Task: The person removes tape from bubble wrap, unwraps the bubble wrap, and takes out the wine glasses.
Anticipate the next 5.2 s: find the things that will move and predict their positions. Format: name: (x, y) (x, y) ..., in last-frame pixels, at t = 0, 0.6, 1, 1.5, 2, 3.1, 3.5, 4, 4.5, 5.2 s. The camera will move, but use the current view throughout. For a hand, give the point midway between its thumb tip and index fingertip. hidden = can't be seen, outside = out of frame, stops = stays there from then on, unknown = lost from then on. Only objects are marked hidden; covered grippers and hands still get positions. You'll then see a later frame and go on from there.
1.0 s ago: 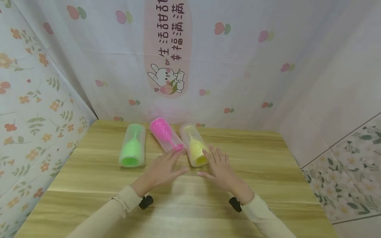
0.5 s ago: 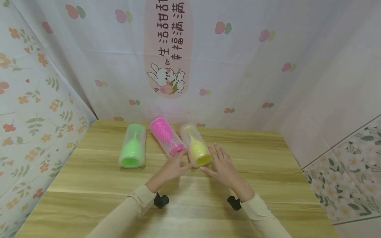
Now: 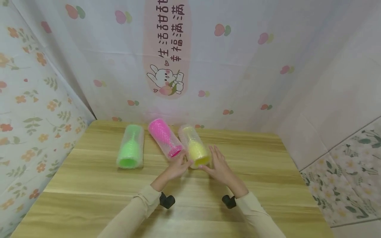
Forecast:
yellow plastic wine glass: (196, 148) (194, 147) (194, 147) (197, 153) (199, 175) (186, 184) (186, 187) (185, 187) (194, 188) (193, 189)
clear bubble wrap sheet: (193, 145) (192, 145) (193, 145) (195, 151) (196, 174) (185, 190) (186, 194) (185, 194) (194, 196) (192, 197)
left hand: (192, 158) (191, 155) (194, 158) (196, 166) (179, 165) (175, 183) (175, 184) (184, 166) (201, 168) (200, 168)
right hand: (207, 157) (202, 151) (203, 153) (206, 160) (210, 179) (211, 174) (199, 178) (197, 176) (203, 182) (197, 183)

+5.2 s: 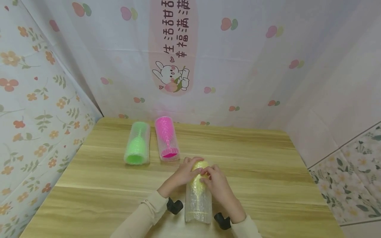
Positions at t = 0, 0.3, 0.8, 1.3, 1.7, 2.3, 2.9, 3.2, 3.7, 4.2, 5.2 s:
left hand: (206, 165) (206, 165) (205, 164) (203, 164) (203, 164) (200, 164) (194, 164) (194, 165) (200, 169) (200, 170) (197, 169)
right hand: (203, 179) (203, 180) (204, 179) (204, 177) (201, 179) (204, 179) (209, 181) (213, 182) (217, 169) (207, 166) (218, 171)

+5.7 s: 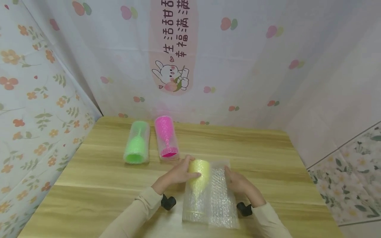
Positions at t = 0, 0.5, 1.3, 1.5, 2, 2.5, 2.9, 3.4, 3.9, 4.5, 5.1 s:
yellow plastic wine glass: (198, 185) (204, 189) (203, 188) (205, 188) (206, 180) (195, 183) (186, 185) (177, 185) (188, 186) (191, 188) (191, 188)
clear bubble wrap sheet: (210, 194) (220, 197) (216, 197) (217, 199) (218, 202) (210, 198) (203, 197) (197, 195) (200, 194) (201, 192) (203, 194)
left hand: (199, 167) (201, 172) (199, 172) (201, 170) (221, 190) (196, 182) (172, 182) (164, 185) (171, 188) (175, 183) (174, 183)
right hand: (229, 172) (234, 178) (222, 183) (222, 184) unknown

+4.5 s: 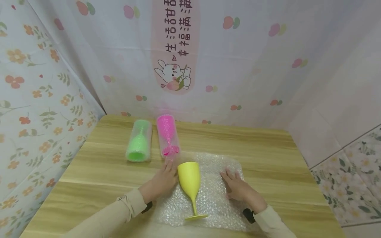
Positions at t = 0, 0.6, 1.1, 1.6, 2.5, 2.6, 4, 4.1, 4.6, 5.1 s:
yellow plastic wine glass: (190, 186) (190, 186) (190, 186) (195, 186) (197, 145) (197, 140) (196, 126) (197, 122) stops
left hand: (176, 181) (175, 181) (181, 196) (200, 213) unknown

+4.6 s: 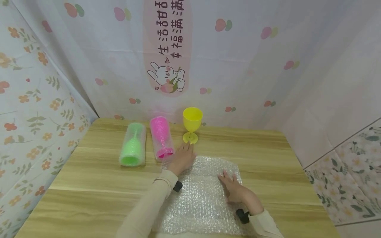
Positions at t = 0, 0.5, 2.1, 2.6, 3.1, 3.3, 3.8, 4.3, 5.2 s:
clear bubble wrap sheet: (201, 195) (199, 194) (212, 198) (231, 186) (243, 175) (248, 172) (254, 166) stops
left hand: (196, 150) (178, 180) (182, 204) (212, 210) (221, 189) (226, 185) (222, 187) (220, 187) (164, 159)
right hand: (226, 189) (226, 189) (241, 219) (247, 213) (253, 203) (257, 198) (263, 192) (251, 184) (188, 152)

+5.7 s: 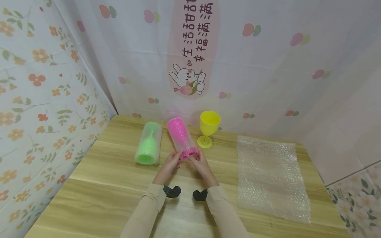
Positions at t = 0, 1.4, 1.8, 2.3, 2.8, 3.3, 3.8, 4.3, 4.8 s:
pink wine glass in bubble wrap: (182, 139) (185, 163) (188, 177) (186, 181) (186, 181) (190, 182) (194, 188) (196, 189) (197, 188)
left hand: (183, 153) (181, 179) (182, 193) (178, 193) (177, 177) (181, 178) (186, 181) (184, 182) (187, 180)
right hand: (194, 151) (198, 182) (200, 200) (204, 193) (186, 173) (193, 173) (202, 177) (206, 183) (209, 179)

